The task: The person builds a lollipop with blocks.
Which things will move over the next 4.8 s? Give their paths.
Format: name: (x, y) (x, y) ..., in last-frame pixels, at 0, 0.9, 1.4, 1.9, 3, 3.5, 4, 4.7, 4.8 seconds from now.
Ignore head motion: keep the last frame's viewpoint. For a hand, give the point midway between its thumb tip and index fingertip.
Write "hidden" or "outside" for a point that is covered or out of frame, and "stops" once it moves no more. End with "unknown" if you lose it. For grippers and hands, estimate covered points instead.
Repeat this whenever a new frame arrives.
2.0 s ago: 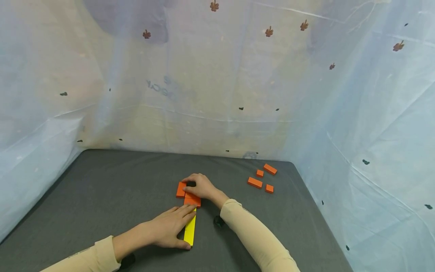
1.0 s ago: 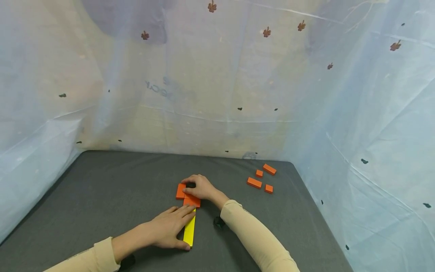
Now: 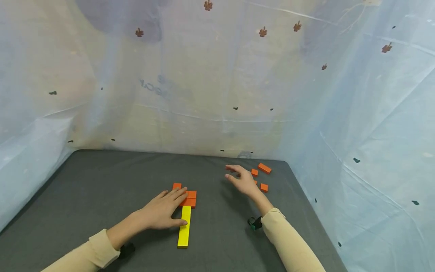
long orange block: (249, 182) (248, 182) (232, 183) (211, 188) (201, 192) stops
right hand: (222, 171) (246, 184) (229, 185) (208, 189) (198, 194) stops

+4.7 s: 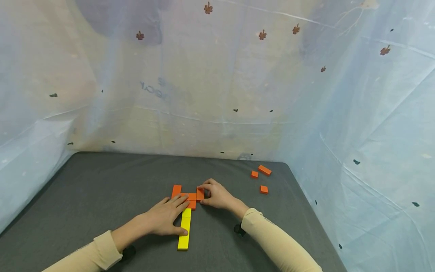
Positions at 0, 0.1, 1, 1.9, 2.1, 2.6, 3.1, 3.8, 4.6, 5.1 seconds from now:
small orange square block: (264, 190) (264, 190) (264, 190) (264, 190) (264, 189) (259, 188) (238, 180) (202, 178) (185, 188) (185, 188)
right hand: (195, 197) (195, 197) (220, 188) (262, 188) (261, 189) (255, 188) (233, 180) (197, 179) (181, 188) (183, 187)

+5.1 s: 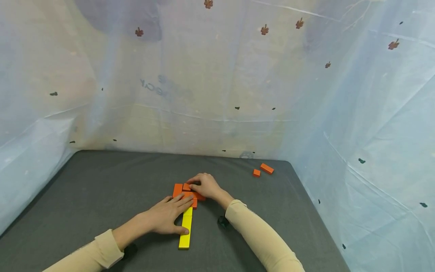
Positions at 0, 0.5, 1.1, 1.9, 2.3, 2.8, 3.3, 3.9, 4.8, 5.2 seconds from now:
small orange square block: (257, 172) (257, 172) (257, 172) (257, 172) (257, 172) (257, 172) (257, 172) (253, 174) (222, 177) (206, 181)
right hand: (184, 186) (183, 187) (183, 187) (194, 180) (219, 173) (244, 170) (252, 172) (250, 174) (218, 177) (203, 181)

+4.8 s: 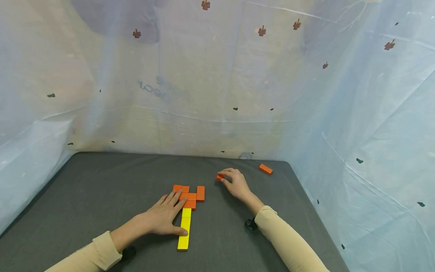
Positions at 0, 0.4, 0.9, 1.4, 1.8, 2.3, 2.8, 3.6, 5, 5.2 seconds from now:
small orange square block: (220, 178) (205, 182) (195, 188) stops
right hand: (216, 178) (201, 182) (191, 187) (188, 189) (188, 190) (191, 186) (214, 170) (253, 165) (263, 174) (262, 173)

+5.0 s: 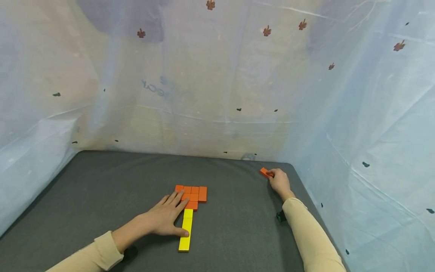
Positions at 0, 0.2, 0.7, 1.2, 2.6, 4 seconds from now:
long orange block: (266, 173) (265, 173) (257, 171) (240, 167) (193, 181) (191, 183)
right hand: (266, 176) (265, 175) (257, 171) (239, 169) (193, 182) (192, 182)

